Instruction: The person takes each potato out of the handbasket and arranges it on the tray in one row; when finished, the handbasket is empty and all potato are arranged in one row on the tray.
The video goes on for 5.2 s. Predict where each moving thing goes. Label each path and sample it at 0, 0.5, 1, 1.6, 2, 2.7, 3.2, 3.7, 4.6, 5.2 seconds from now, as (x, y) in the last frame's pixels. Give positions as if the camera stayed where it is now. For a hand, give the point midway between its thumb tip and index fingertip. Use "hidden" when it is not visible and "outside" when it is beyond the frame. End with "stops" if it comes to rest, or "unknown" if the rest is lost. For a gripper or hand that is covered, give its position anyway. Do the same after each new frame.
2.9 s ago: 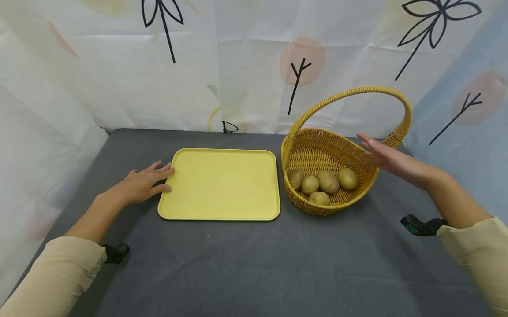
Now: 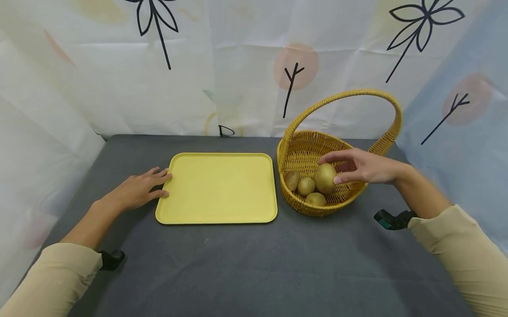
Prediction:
yellow oval potato: (326, 177) (280, 187) (231, 199) (200, 203) (187, 204) (172, 209) stops
right hand: (325, 171) (279, 186) (226, 198) (192, 204) (179, 202) (173, 208) (193, 207) (270, 193) (328, 169) (321, 178)

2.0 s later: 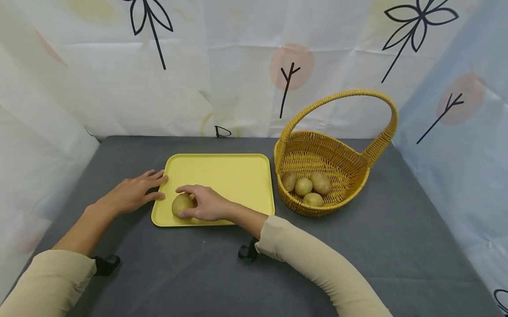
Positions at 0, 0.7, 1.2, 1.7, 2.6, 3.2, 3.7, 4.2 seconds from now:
yellow oval potato: (183, 206) (168, 211) stops
right hand: (175, 203) (169, 210) (189, 209) (267, 194) (325, 169) (318, 178) (315, 180) (318, 175)

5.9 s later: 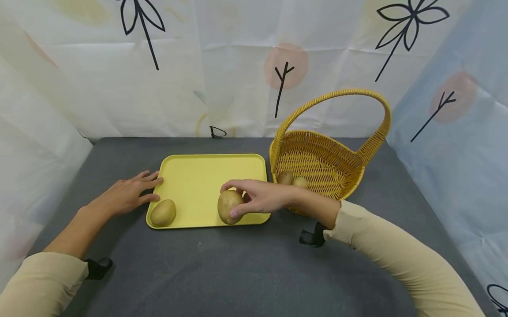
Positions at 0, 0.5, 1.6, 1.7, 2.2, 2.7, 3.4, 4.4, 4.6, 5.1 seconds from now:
large tan potato: (230, 206) (200, 210) (193, 208) stops
small yellow potato: (309, 199) (309, 199) (309, 199) (309, 199) (309, 199) (309, 199) (309, 199) (305, 199) (306, 199) (312, 188)
right hand: (222, 205) (193, 208) (194, 206) (198, 209) (255, 210) (303, 186) (308, 191) (304, 202) (304, 202) (309, 187)

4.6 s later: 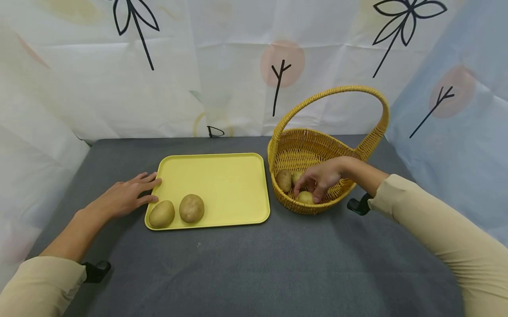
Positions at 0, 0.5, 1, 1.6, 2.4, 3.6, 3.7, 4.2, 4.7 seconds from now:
small yellow potato: (305, 197) (311, 186) (296, 176) (245, 189) (214, 210) (209, 213) stops
right hand: (303, 201) (308, 186) (294, 174) (245, 188) (210, 209) (212, 213) (214, 214) (248, 209) (290, 173)

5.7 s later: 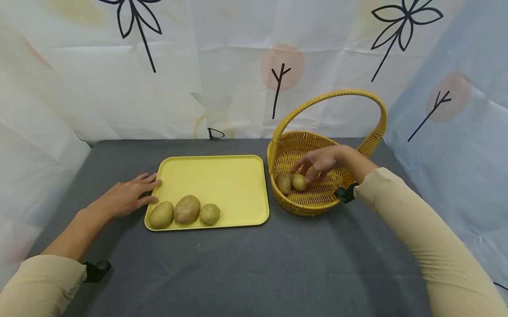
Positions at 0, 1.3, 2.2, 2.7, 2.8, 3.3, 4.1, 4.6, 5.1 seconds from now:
small round yellow potato: (299, 182) (277, 185) (229, 215) stops
right hand: (297, 177) (273, 186) (224, 217) (226, 212) (230, 210) (260, 193) (291, 164) (287, 173) (286, 179)

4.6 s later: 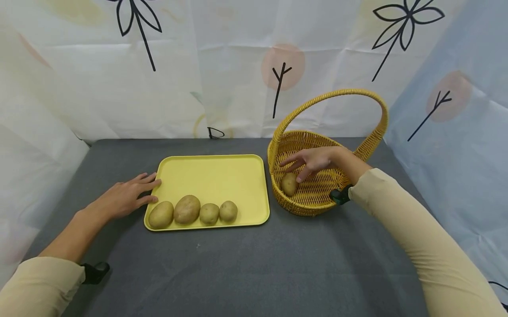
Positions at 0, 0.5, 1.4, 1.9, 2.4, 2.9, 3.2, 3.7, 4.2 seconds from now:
brown oval potato: (290, 184) (290, 184) (289, 180) (290, 184) (262, 206) (249, 216) (249, 215) (247, 210) (247, 209)
right hand: (288, 173) (287, 178) (287, 176) (287, 180) (260, 203) (248, 215) (247, 213) (244, 203) (255, 206)

